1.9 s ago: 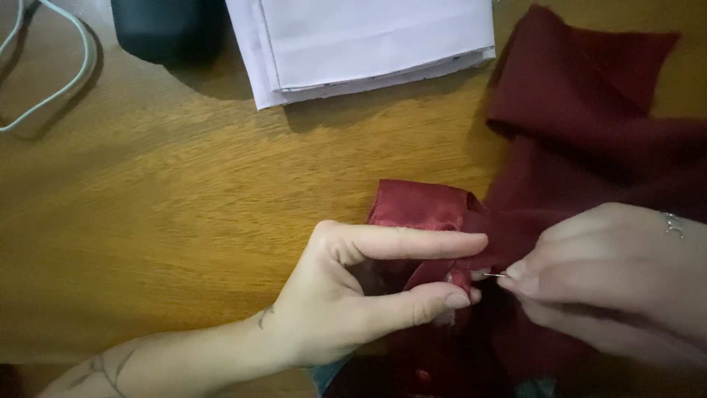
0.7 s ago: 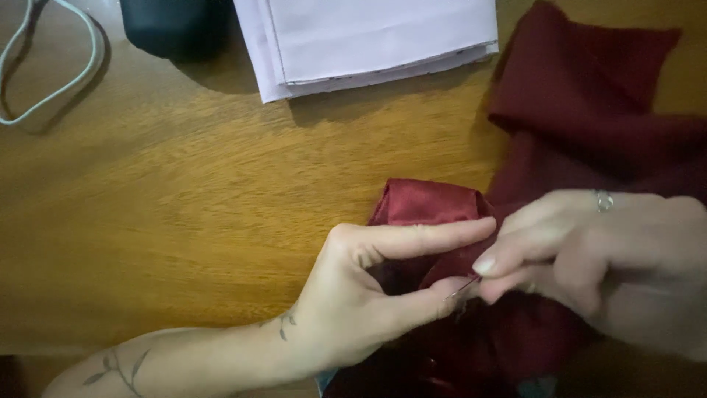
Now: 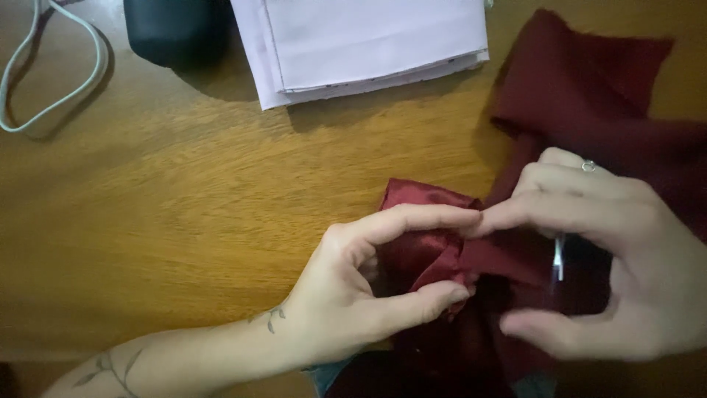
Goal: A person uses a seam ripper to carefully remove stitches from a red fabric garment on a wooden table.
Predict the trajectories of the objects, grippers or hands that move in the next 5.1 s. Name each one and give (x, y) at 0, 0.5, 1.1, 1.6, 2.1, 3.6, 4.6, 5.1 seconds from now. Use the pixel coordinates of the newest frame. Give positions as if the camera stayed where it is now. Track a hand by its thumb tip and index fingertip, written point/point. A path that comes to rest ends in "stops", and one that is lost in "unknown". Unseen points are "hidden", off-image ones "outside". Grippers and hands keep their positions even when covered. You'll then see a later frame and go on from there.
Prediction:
dark red satin garment: (528, 238) (527, 228) (526, 229) (527, 223) (525, 216) (523, 214) (528, 233) (523, 230)
green-handled seam ripper: (560, 245) (606, 236) (581, 251) (654, 211) (512, 282) (481, 274) hidden hidden
left hand: (463, 293)/(475, 220) (467, 300)/(483, 224) (473, 320)/(489, 268) (461, 320)/(488, 250) (457, 312)/(484, 233) (463, 307)/(487, 240) (465, 313)/(480, 226) (468, 323)/(465, 207)
right hand: (489, 315)/(475, 229) (517, 233)/(516, 242) (488, 253)/(490, 250) (618, 234)/(571, 212) (524, 285)/(510, 282) (494, 288)/(492, 275) (527, 297)/(510, 222) (509, 258)/(533, 264)

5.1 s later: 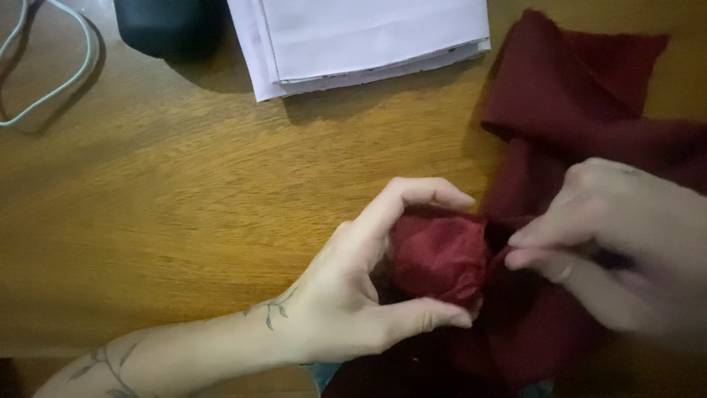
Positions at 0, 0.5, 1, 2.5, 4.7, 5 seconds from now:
dark red satin garment: (525, 227) (525, 232) (518, 229) (522, 225) (611, 292) (589, 311)
green-handled seam ripper: hidden hidden hidden hidden outside (662, 284)
left hand: (469, 323)/(465, 203) (469, 326)/(475, 258) (463, 303)/(476, 281) (445, 271)/(480, 221) (448, 289)/(490, 236) (439, 281)/(483, 232)
right hand: (510, 256)/(535, 261) (514, 223)/(520, 225) (507, 257)/(498, 232) (525, 308)/(473, 288) outside (502, 293)/(501, 228)

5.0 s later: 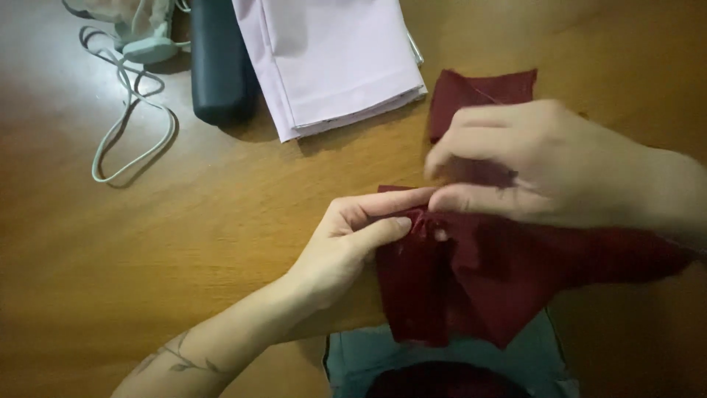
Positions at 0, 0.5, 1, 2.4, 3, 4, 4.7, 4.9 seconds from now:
dark red satin garment: (508, 227) (485, 186) (469, 168) (429, 138) (422, 142) stops
green-handled seam ripper: (524, 184) (542, 271) (501, 272) (464, 203) (465, 211) (470, 223) (468, 221) (465, 220)
left hand: (409, 226)/(434, 193) (390, 192)/(409, 171) (405, 210)/(412, 174) (396, 204)/(400, 164) stops
right hand: (440, 210)/(436, 177) (469, 243)/(444, 236) (430, 246)/(436, 225) (446, 214)/(445, 219) (435, 224)/(438, 222) (439, 231)/(441, 229) (435, 228)/(444, 224) (433, 228)/(445, 226)

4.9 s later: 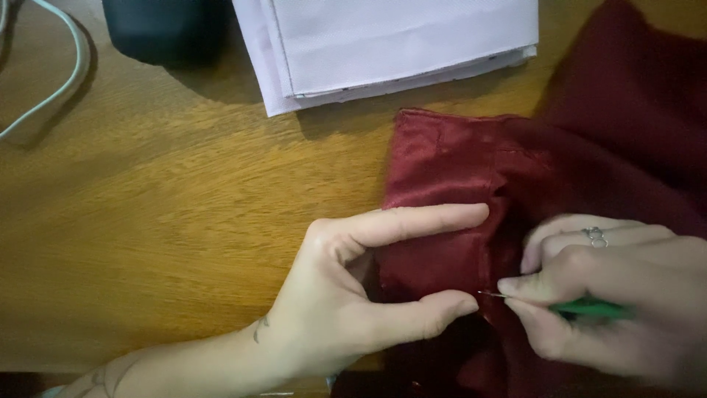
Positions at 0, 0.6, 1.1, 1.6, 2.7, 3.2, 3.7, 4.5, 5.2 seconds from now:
dark red satin garment: (547, 201) (543, 199) (588, 206) (651, 233) (572, 238) (556, 222) (557, 213) outside (677, 93)
green-handled seam ripper: (560, 306) (560, 291) hidden hidden hidden hidden hidden hidden (613, 173)
left hand: (472, 310)/(482, 213) (472, 310)/(482, 209) (398, 288)/(502, 217) outside/(523, 326) (455, 289)/(458, 308) (476, 317)/(477, 271) (466, 317)/(534, 314) (535, 228)/(542, 119) (596, 168)/(607, 102)
right hand: (498, 296)/(523, 307) (533, 297)/(514, 291) (501, 295)/(509, 277) (528, 305)/(522, 294) (571, 229)/(694, 252) (542, 214)/(657, 243) (598, 287)/(564, 298) outside/(643, 306) (607, 168)/(579, 177)

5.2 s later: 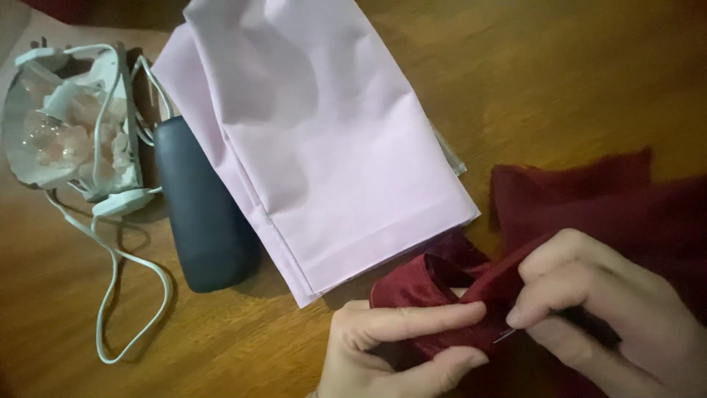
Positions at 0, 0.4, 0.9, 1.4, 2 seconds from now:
dark red satin garment: (541, 271) (527, 284) (524, 283) stops
green-handled seam ripper: (536, 321) (550, 313) (506, 344) (534, 345) (528, 342)
left hand: (489, 363)/(485, 307) (482, 377)/(466, 290) (480, 373)/(471, 298) stops
right hand: (530, 318)/(515, 326) (540, 321)/(518, 328) (508, 353)/(486, 337) (510, 353)/(492, 343) (506, 351)/(484, 337)

